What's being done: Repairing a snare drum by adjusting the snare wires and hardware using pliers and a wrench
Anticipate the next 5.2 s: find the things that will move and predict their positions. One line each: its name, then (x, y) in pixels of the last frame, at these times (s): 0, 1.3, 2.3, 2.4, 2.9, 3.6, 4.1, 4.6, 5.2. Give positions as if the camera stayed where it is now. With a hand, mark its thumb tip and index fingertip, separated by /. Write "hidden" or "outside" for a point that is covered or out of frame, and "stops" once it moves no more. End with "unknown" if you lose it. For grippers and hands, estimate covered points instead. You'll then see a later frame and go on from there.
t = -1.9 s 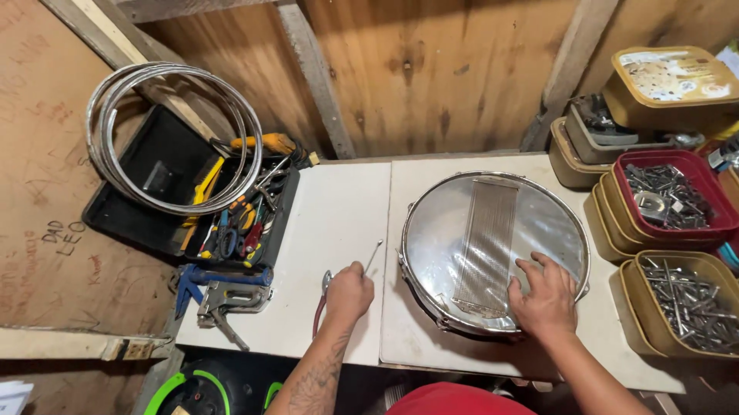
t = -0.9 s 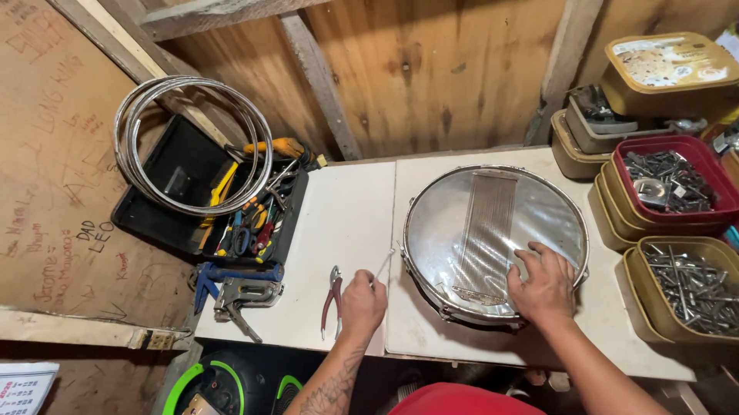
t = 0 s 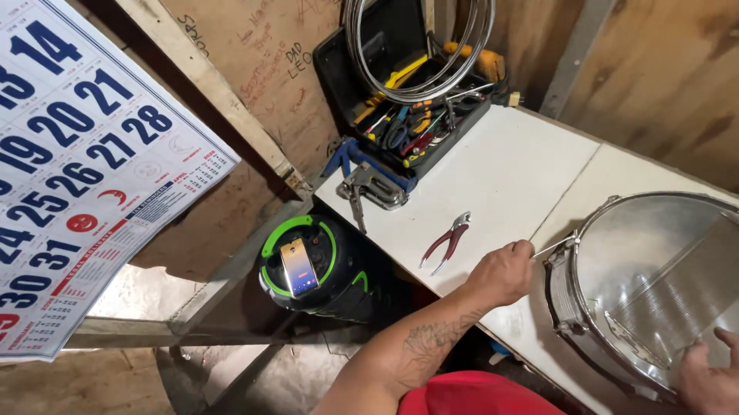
snare drum: (658, 294) (677, 296) (685, 308) (688, 306) (654, 279) (601, 249) (604, 246) (614, 267) (622, 267)
small silver wrench: (550, 248) (512, 282) (506, 268) (502, 258) (469, 232) (481, 206) (484, 214) (492, 257) (506, 241)
left hand: (530, 258)/(527, 265) (491, 281)/(486, 273) (485, 282)/(489, 269) (485, 278)/(487, 266) (462, 242)/(466, 250) (463, 217)/(468, 210) (463, 227)/(471, 219) (447, 292)/(484, 275) (528, 308)/(522, 300)
right hand: (701, 339)/(714, 333) (713, 341)/(728, 327) outside (727, 397)/outside (694, 361)/(722, 361) (595, 334)/(631, 311) (568, 319)/(588, 318) (603, 354)/(621, 349) (613, 361)/(626, 357)

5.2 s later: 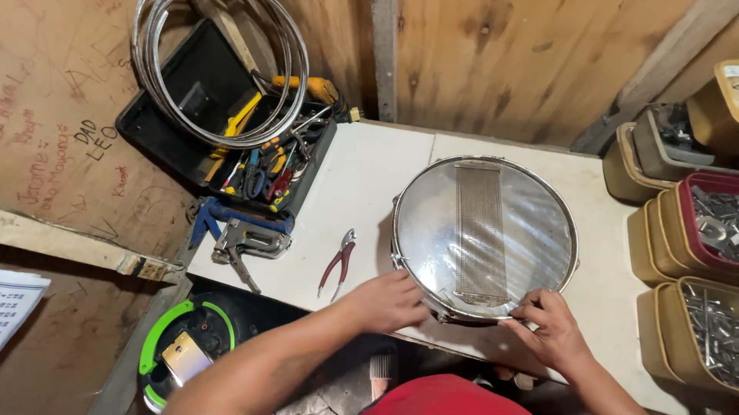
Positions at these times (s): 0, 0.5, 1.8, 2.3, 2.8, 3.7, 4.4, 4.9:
small silver wrench: (389, 254) (395, 238) (402, 289) (388, 243) (394, 252) (409, 272) (379, 240) (372, 252)
left hand: (424, 315)/(417, 309) (381, 197)/(384, 182) (416, 317)/(409, 323) (365, 216)/(362, 204) (449, 257)/(444, 277) (463, 300)/(448, 292) (370, 219)/(367, 224) (345, 237)/(353, 240)

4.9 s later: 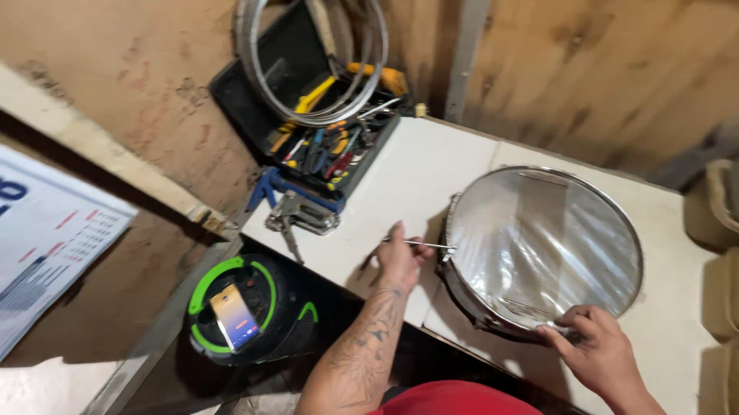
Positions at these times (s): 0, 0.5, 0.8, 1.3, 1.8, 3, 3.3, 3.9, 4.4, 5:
small silver wrench: (423, 244) (394, 228) (397, 237) (400, 251) stops
left hand: (400, 224)/(407, 229) (388, 222)/(390, 230) (414, 298)/(415, 287) (423, 281)/(424, 270) (436, 272)/(444, 260) (438, 265)/(442, 259) (442, 266)/(443, 258) (442, 263)/(442, 254) (443, 268)/(442, 258) (444, 270)/(446, 259)
right hand: (541, 331)/(553, 324) (443, 259)/(445, 246) (451, 258)/(442, 245) (451, 258)/(440, 245) (458, 264)/(450, 260) (473, 233)/(473, 231) (466, 251)/(480, 264) (534, 277)/(540, 287) (532, 289)/(538, 295) (530, 293)/(538, 297)

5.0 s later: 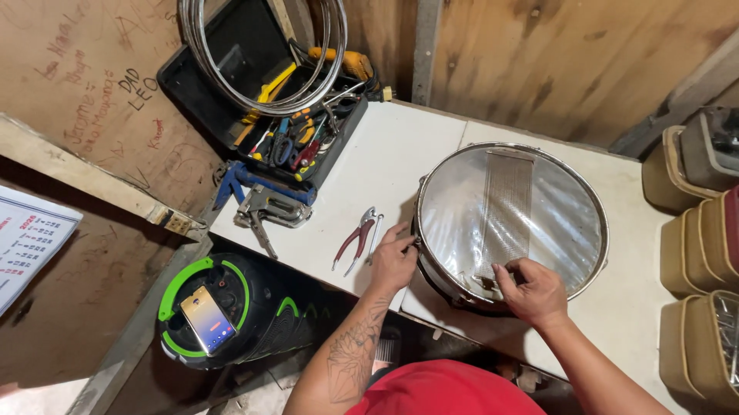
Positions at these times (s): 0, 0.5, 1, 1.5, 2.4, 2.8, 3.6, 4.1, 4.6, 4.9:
right hand: (499, 266)/(506, 269) (497, 266)/(507, 270) (492, 265)/(499, 266) (418, 236)/(423, 233) (418, 241)/(421, 237) (418, 240)/(419, 235) (419, 239)/(423, 232) (420, 239)/(423, 233) (421, 231)/(419, 223) (457, 243)/(456, 237)

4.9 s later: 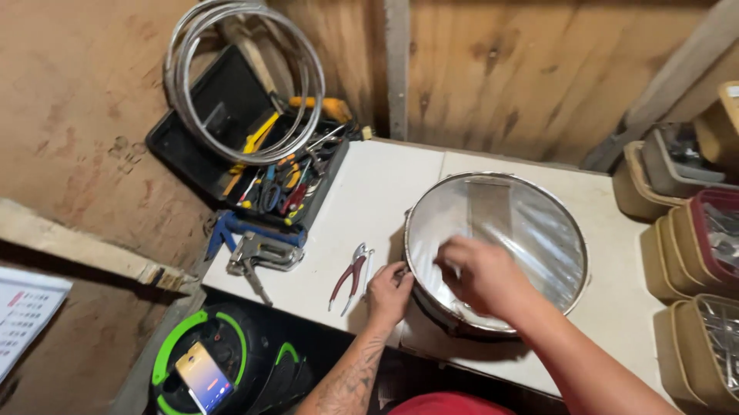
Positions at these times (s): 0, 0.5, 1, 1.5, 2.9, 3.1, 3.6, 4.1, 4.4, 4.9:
metal tension rod: hidden (417, 272) (655, 389) outside outside hidden hidden hidden hidden hidden
left hand: (412, 277)/(407, 266) (428, 273)/(427, 271) (675, 397)/(675, 391) outside (720, 356)/(713, 349) (632, 368)/(627, 364) (532, 386)/(531, 389) (522, 389)/(520, 391) stops

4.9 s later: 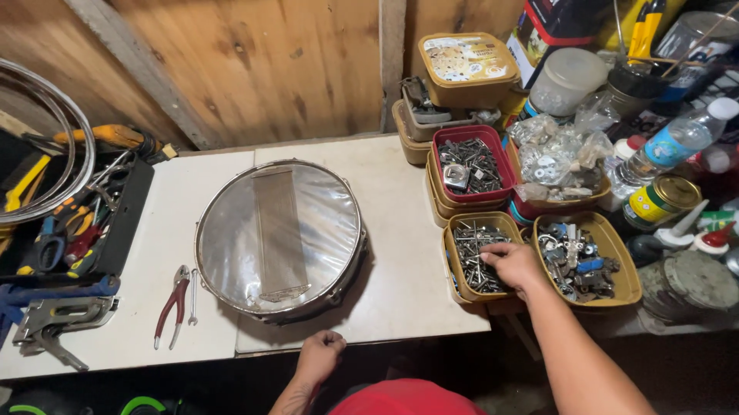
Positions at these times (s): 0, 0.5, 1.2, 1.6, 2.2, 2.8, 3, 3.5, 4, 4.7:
snare drum: (281, 240) (281, 240) (281, 240) (281, 240) (271, 244) (286, 247) (283, 249) (268, 252) (270, 251) (281, 249)
left hand: (344, 342)/(344, 343) (326, 348)/(327, 349) (258, 344)/(260, 347) (204, 345)/(202, 334) (184, 323)/(168, 304) (192, 334)/(174, 316) (213, 340)/(214, 327) (224, 356)/(217, 358) (191, 268)/(196, 257) (191, 279)/(203, 276)
right hand: (482, 256)/(482, 249) (498, 240)/(501, 235) (494, 248)/(505, 241) (350, 286)/(360, 288) (303, 296)/(336, 292) (343, 275)/(373, 257) (346, 283)/(346, 255) (251, 355)/(209, 314) (327, 287)/(360, 251) (348, 284)/(368, 273)

